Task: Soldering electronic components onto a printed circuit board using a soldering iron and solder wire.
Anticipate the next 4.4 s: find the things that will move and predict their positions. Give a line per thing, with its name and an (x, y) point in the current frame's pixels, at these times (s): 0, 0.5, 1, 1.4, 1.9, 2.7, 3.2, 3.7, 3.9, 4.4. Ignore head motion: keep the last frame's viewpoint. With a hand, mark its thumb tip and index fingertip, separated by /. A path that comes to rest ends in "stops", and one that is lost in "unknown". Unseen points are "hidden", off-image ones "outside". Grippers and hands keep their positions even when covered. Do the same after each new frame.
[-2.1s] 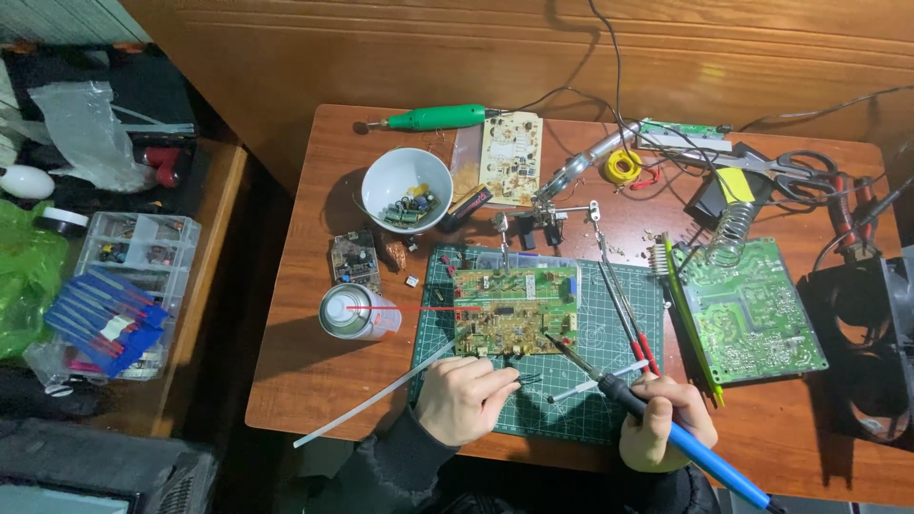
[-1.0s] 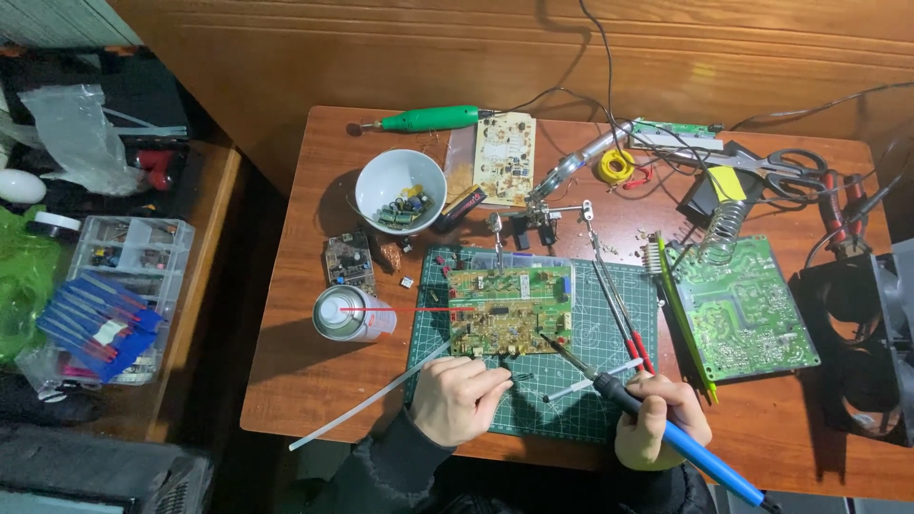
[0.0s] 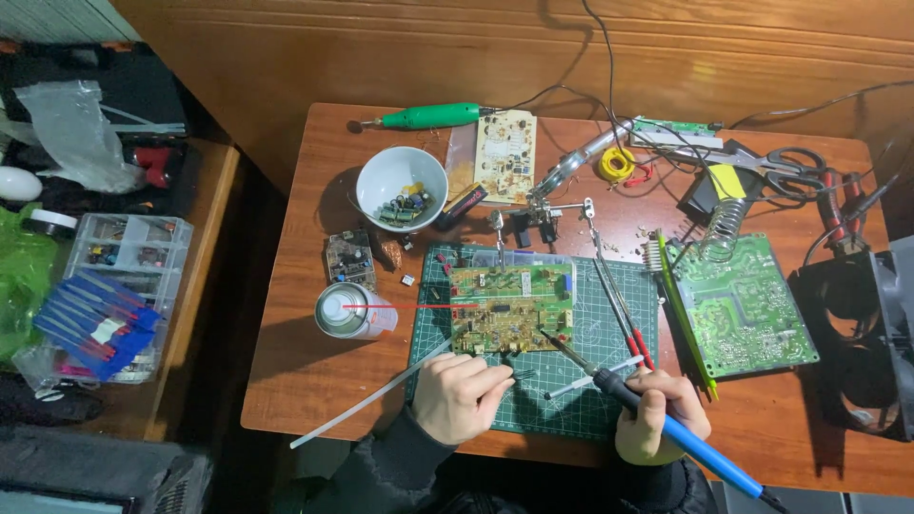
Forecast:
blue-handled soldering iron: (665, 427) (664, 426) (663, 425) (659, 421) (627, 426) (609, 427) stops
black tweezers: (513, 376) (515, 379) (499, 357) (494, 348) stops
left hand: (510, 376)/(508, 376) (507, 373)/(511, 379) (498, 357)/(497, 353) (495, 349)/(494, 344) stops
right hand: (655, 392)/(636, 386) (655, 391)/(634, 386) (653, 389)/(634, 384) (641, 385)/(626, 381) (599, 383)/(595, 393) (587, 380)/(582, 393) (585, 381)/(581, 394) (584, 379)/(581, 396) stops

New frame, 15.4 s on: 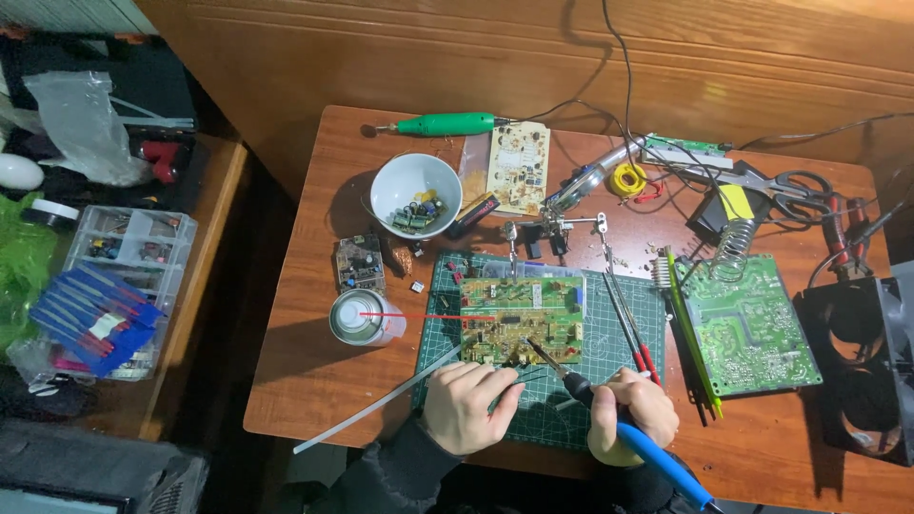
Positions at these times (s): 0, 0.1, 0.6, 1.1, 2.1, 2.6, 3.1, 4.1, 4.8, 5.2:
blue-handled soldering iron: (624, 431) (624, 431) (623, 432) (623, 431) (622, 429) (619, 425) (620, 426) (638, 432) (666, 441) (662, 445)
black tweezers: (513, 380) (513, 380) (516, 379) (511, 369) (503, 360) (506, 362) (504, 361) (495, 357) (512, 379) (526, 385)
left hand: (521, 384)/(515, 383) (521, 384)/(516, 381) (517, 381)/(511, 385) (510, 372)/(508, 364) (503, 365)/(500, 361) (508, 367)/(504, 362) (507, 367)/(503, 361) (492, 366)/(490, 361) (521, 386)/(499, 388) (529, 387)/(515, 388)
right hand: (602, 383)/(598, 403) (602, 381)/(598, 404) (601, 384)/(597, 405) (602, 383)/(599, 405) (598, 381)/(601, 407) (595, 378)/(595, 404) (596, 379)/(599, 404) (620, 389)/(611, 398) (657, 402)/(643, 404) (651, 403)/(640, 407)

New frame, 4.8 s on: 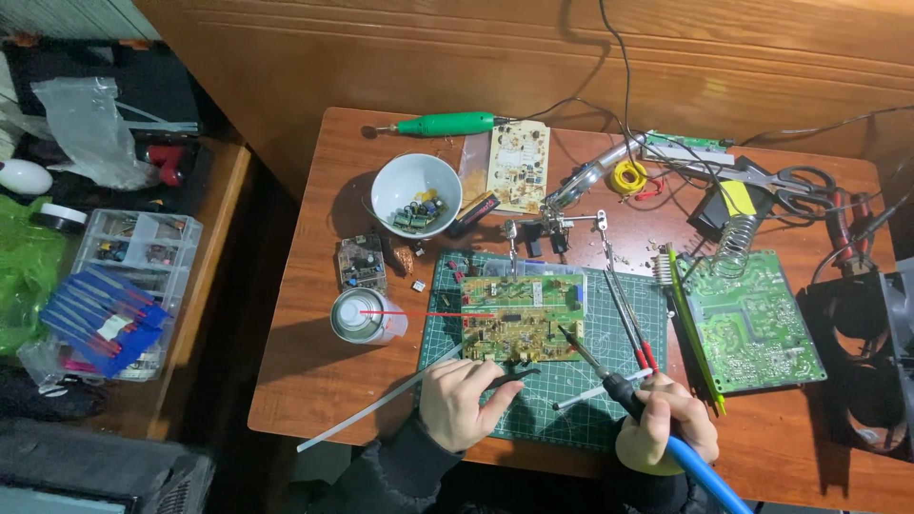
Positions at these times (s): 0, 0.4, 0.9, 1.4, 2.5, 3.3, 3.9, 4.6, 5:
black tweezers: (511, 377) (526, 383) (536, 382) (539, 384) (538, 382) (542, 388) (494, 366) (535, 388) (542, 396)
left hand: (520, 384)/(498, 386) (529, 385)/(514, 386) (535, 388)/(529, 387) (532, 388)/(527, 393) (534, 387)/(526, 390) (540, 393)/(528, 400) (494, 370)/(490, 370) (532, 394)/(525, 400) (525, 398)/(530, 409)
right hand: (656, 398)/(643, 401) (651, 400)/(640, 404) (647, 399)/(638, 404) (644, 395)/(637, 404) (639, 393)/(633, 399) (637, 391)/(629, 397) (644, 392)/(629, 391) (633, 393)/(625, 397) (633, 390)/(624, 396)

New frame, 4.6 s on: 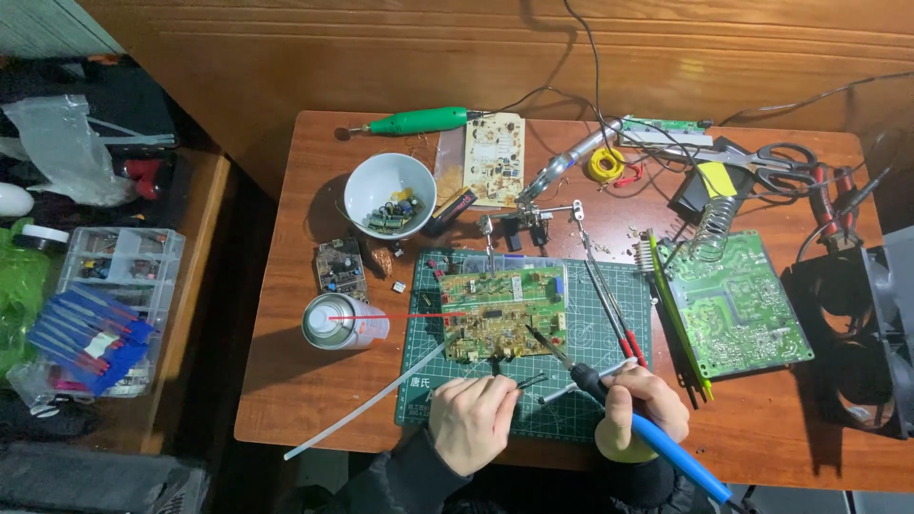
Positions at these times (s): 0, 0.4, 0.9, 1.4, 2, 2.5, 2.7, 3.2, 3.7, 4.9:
black tweezers: (520, 384) (527, 392) (531, 388) (534, 387) (530, 387) (483, 365) (488, 373) (489, 374) (490, 375) (486, 355)
left hand: (517, 391)/(511, 397) (511, 395)/(516, 405) (518, 391)/(522, 399) (509, 396)/(518, 405) (524, 389)/(521, 396) (480, 372)/(476, 371) (488, 377)/(483, 380) (488, 381)/(483, 378) (488, 384)/(483, 380) (486, 362)/(481, 359)

